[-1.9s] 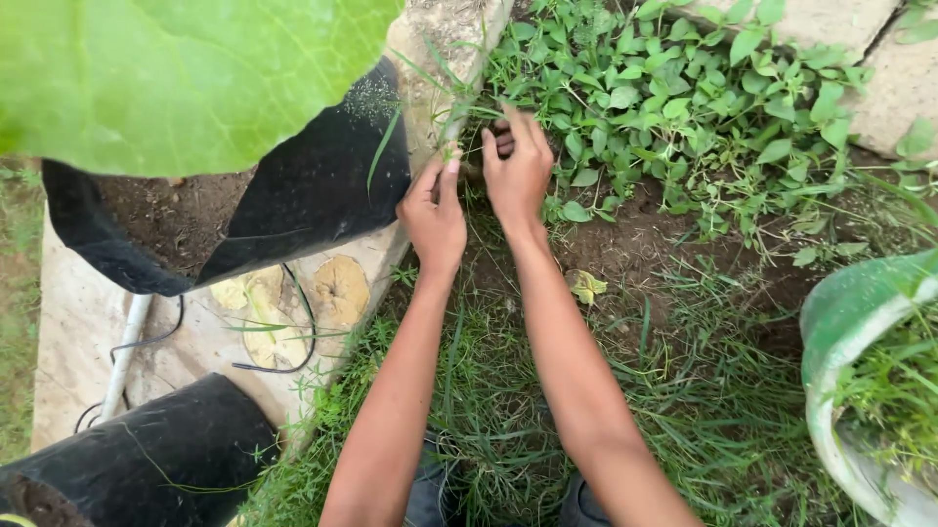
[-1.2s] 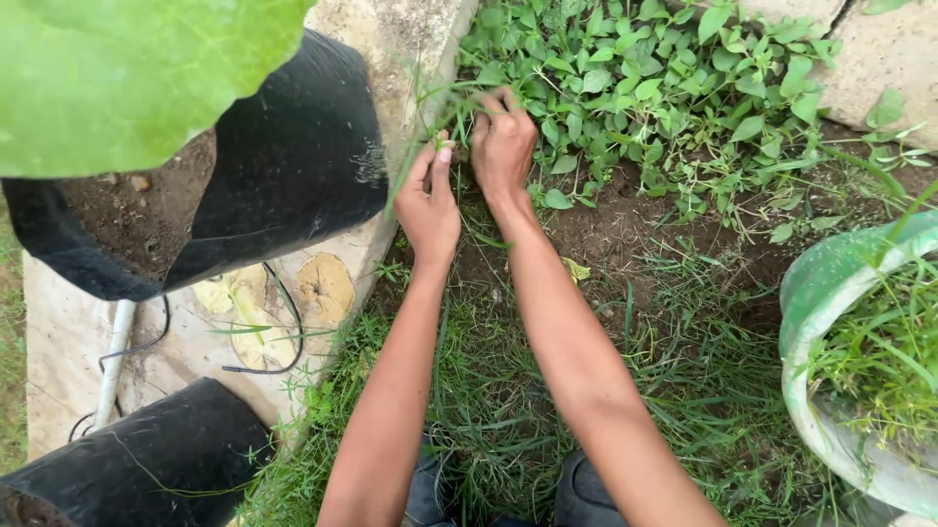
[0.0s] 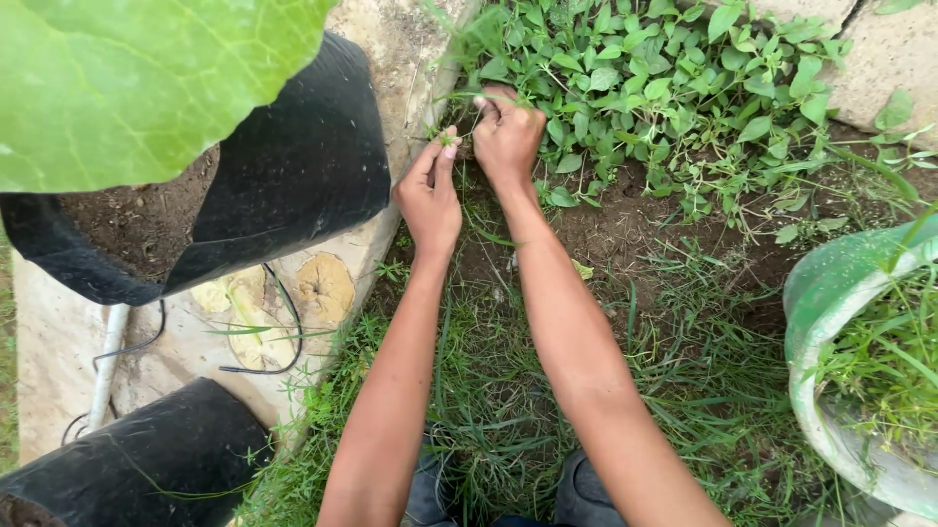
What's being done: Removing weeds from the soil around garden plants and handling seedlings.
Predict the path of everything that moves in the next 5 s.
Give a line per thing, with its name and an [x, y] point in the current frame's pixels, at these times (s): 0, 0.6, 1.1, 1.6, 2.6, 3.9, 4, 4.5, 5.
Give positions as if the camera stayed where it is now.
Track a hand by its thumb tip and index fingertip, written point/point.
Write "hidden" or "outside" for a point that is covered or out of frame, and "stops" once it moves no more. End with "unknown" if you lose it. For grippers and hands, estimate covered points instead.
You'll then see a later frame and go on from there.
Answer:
long grass weed with muddy roots: [484, 94] [531, 117] [589, 136] hidden hidden hidden hidden hidden hidden
small green weed sprig: [444, 139] [453, 146] [478, 175] hidden hidden hidden hidden hidden hidden
left hand: [449, 147]/[446, 126] [459, 155]/[460, 147] [484, 190]/[499, 178] unknown
right hand: [485, 98]/[482, 93] [524, 132]/[521, 127] [576, 166]/[576, 156] unknown

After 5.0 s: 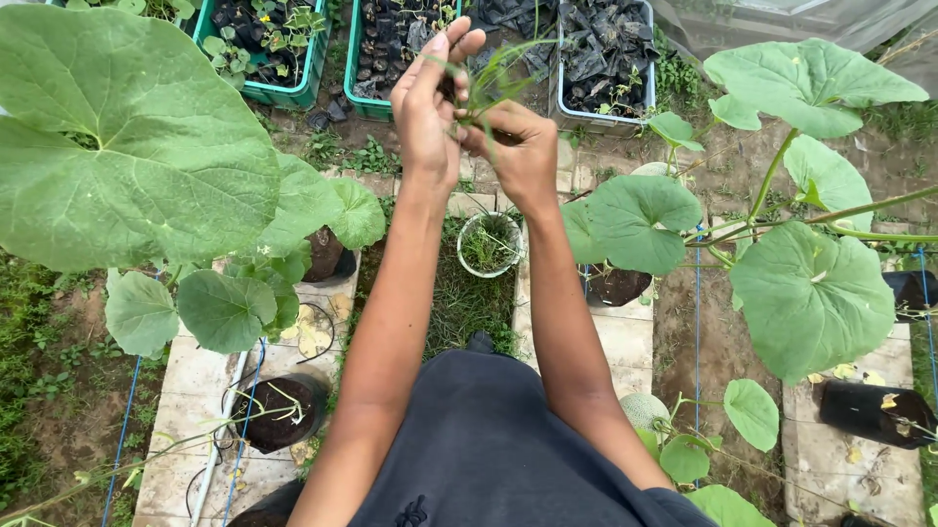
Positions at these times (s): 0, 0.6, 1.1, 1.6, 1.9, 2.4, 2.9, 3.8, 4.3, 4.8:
long grass weed with muddy roots: [478, 102] [527, 73] [520, 76] [533, 69] [529, 70] [519, 80] [513, 116] [508, 180] [494, 194] [490, 252]
left hand: [439, 45]/[459, 21] [437, 109]/[433, 67] [491, 137]/[497, 128] [483, 146]/[482, 123] [482, 143]/[485, 129] [478, 150]/[482, 134] [448, 170]/[458, 171] [444, 226]/[441, 206] [432, 222]/[437, 216] [439, 261]/[442, 256]
right hand: [461, 131]/[463, 114] [516, 84]/[515, 86] [510, 87]/[513, 92] [525, 75]/[528, 79] [517, 78]/[526, 88] [508, 90]/[515, 96] [504, 122]/[510, 128] [500, 190]/[508, 192] [489, 201]/[492, 196] [482, 248]/[483, 246]

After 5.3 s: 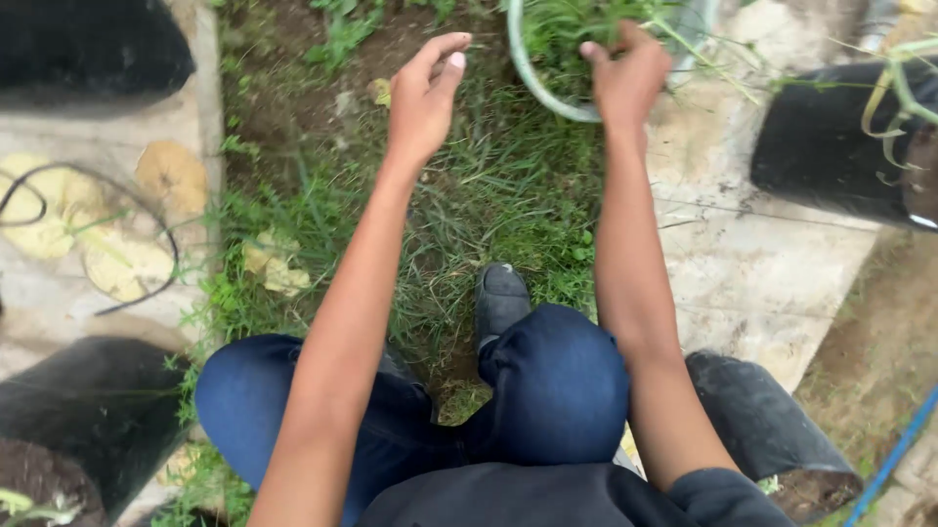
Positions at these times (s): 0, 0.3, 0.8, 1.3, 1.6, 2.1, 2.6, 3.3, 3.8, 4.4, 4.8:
green and white plastic bucket: [594, 44] [594, 44] [594, 44] [594, 44] [634, 79] [476, 23] [327, 13] [339, 82] stops
tangled clump of short grass weeds: hidden hidden hidden hidden hidden hidden hidden [494, 100] [494, 100] [490, 108] [488, 118]
left hand: [458, 56]/[465, 34] [433, 56]/[438, 34] [427, 75]/[432, 53] [490, 132]/[482, 104] [490, 127]/[485, 103] [420, 85]/[404, 52] [357, 84]/[329, 61] [499, 142]/[451, 102] [494, 113]/[484, 87] [481, 107]/[482, 100] [476, 120]/[475, 112]
right hand: [587, 47]/[602, 39] [604, 12]/outside [547, 46]/[549, 26] [530, 128]/[548, 102] [621, 105]/[624, 105] [493, 16]/[493, 4] [373, 20]/outside [548, 107]/[551, 89] [520, 132]/[528, 112] [517, 135]/[519, 119] [518, 128]/[519, 116]

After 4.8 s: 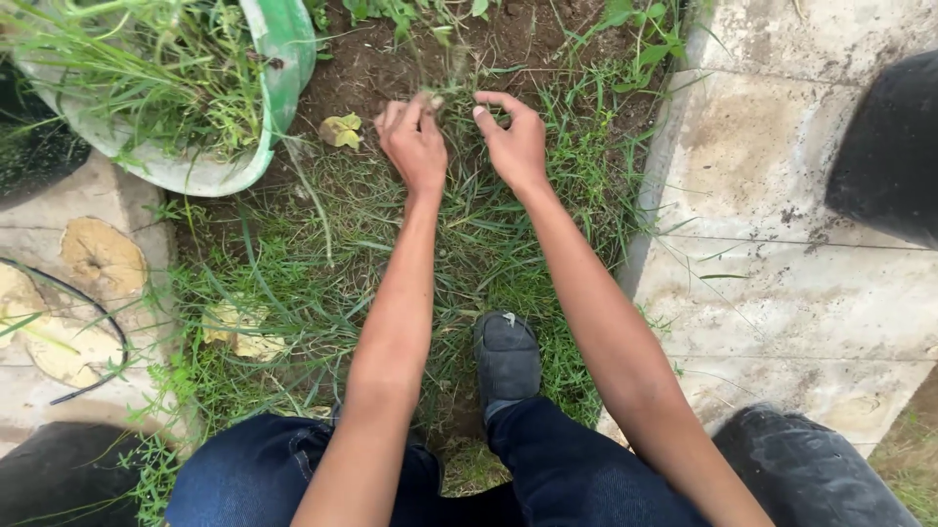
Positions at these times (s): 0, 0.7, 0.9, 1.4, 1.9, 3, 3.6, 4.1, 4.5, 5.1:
tangled clump of short grass weeds: [440, 97] [401, 86] [410, 97] [418, 74] [405, 56] [389, 91] [391, 82] [496, 61] hidden hidden
left hand: [425, 100]/[423, 89] [395, 95]/[386, 84] [403, 106]/[393, 96] [410, 78]/[394, 64] [398, 59]/[392, 56] [388, 97]/[382, 94] [385, 86]/[379, 82] [459, 42]/[466, 19] unknown
right hand: [478, 109]/[478, 92] [463, 95]/[448, 75] [469, 85]/[452, 62] [506, 79]/[504, 86] [517, 61]/[511, 31] [446, 75]/[445, 59] [473, 72]/[482, 61] [530, 70]/[533, 43] unknown

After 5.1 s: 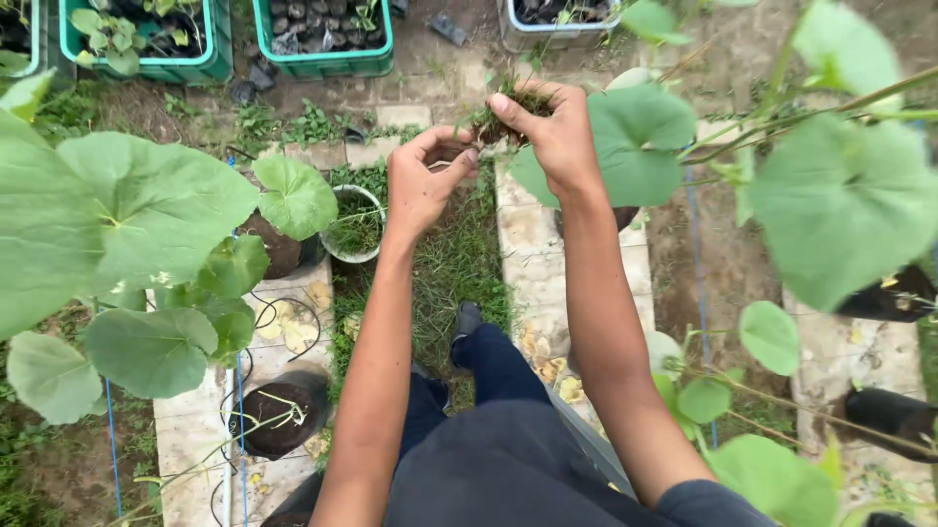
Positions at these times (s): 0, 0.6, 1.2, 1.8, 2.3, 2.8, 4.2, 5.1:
tangled clump of short grass weeds: [509, 113] [581, 31] outside outside outside outside outside outside
left hand: [472, 154]/[470, 137] [564, 72]/[558, 67] [452, 17]/[449, 4] [447, 8]/outside [438, 7]/outside [422, 3]/outside outside outside
right hand: [493, 102]/[499, 104] [569, 24]/[573, 28] outside outside outside [503, 20]/outside [480, 0]/outside [493, 13]/[495, 2]

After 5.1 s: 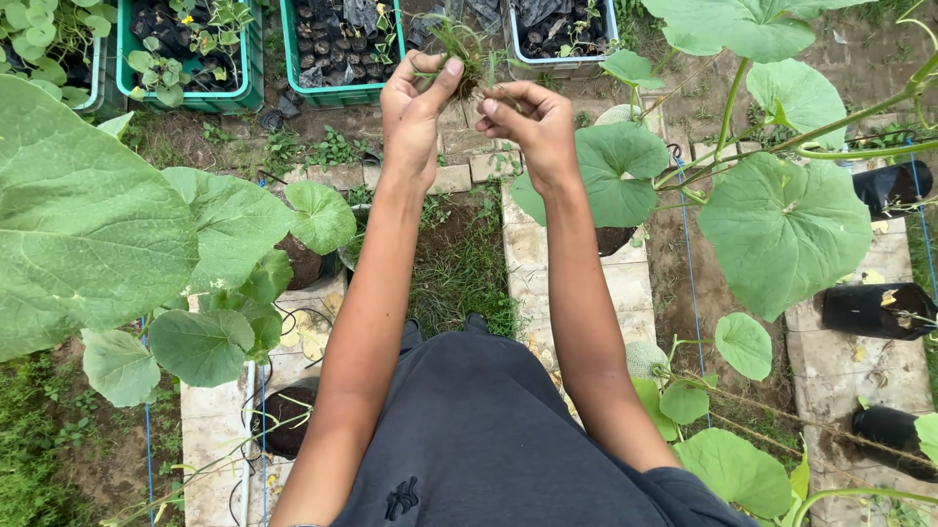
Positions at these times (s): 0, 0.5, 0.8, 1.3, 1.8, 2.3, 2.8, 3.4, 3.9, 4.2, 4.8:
tangled clump of short grass weeds: [466, 56] [470, 63] [477, 74] [453, 81] [456, 132] [459, 155] [454, 184] [403, 237] hidden hidden hidden
left hand: [457, 64]/[443, 67] [461, 72]/[450, 78] [466, 85]/[456, 91] [440, 87]/[429, 90] [447, 150]/[445, 146] [440, 172]/[447, 150] [439, 192]/[440, 183] [401, 240]/[395, 232] [402, 256]/[400, 255] [425, 241]/[423, 242] [486, 241]/[486, 234]
right hand: [488, 103]/[489, 93] [480, 114]/[485, 103] [476, 110]/[482, 97] [484, 130]/[489, 118] [452, 148]/[456, 134] [451, 166]/[455, 166] [445, 190]/[450, 188] [404, 237]/[406, 231] [404, 255]/[407, 253] [426, 250]/[426, 242] [507, 254]/[506, 244]

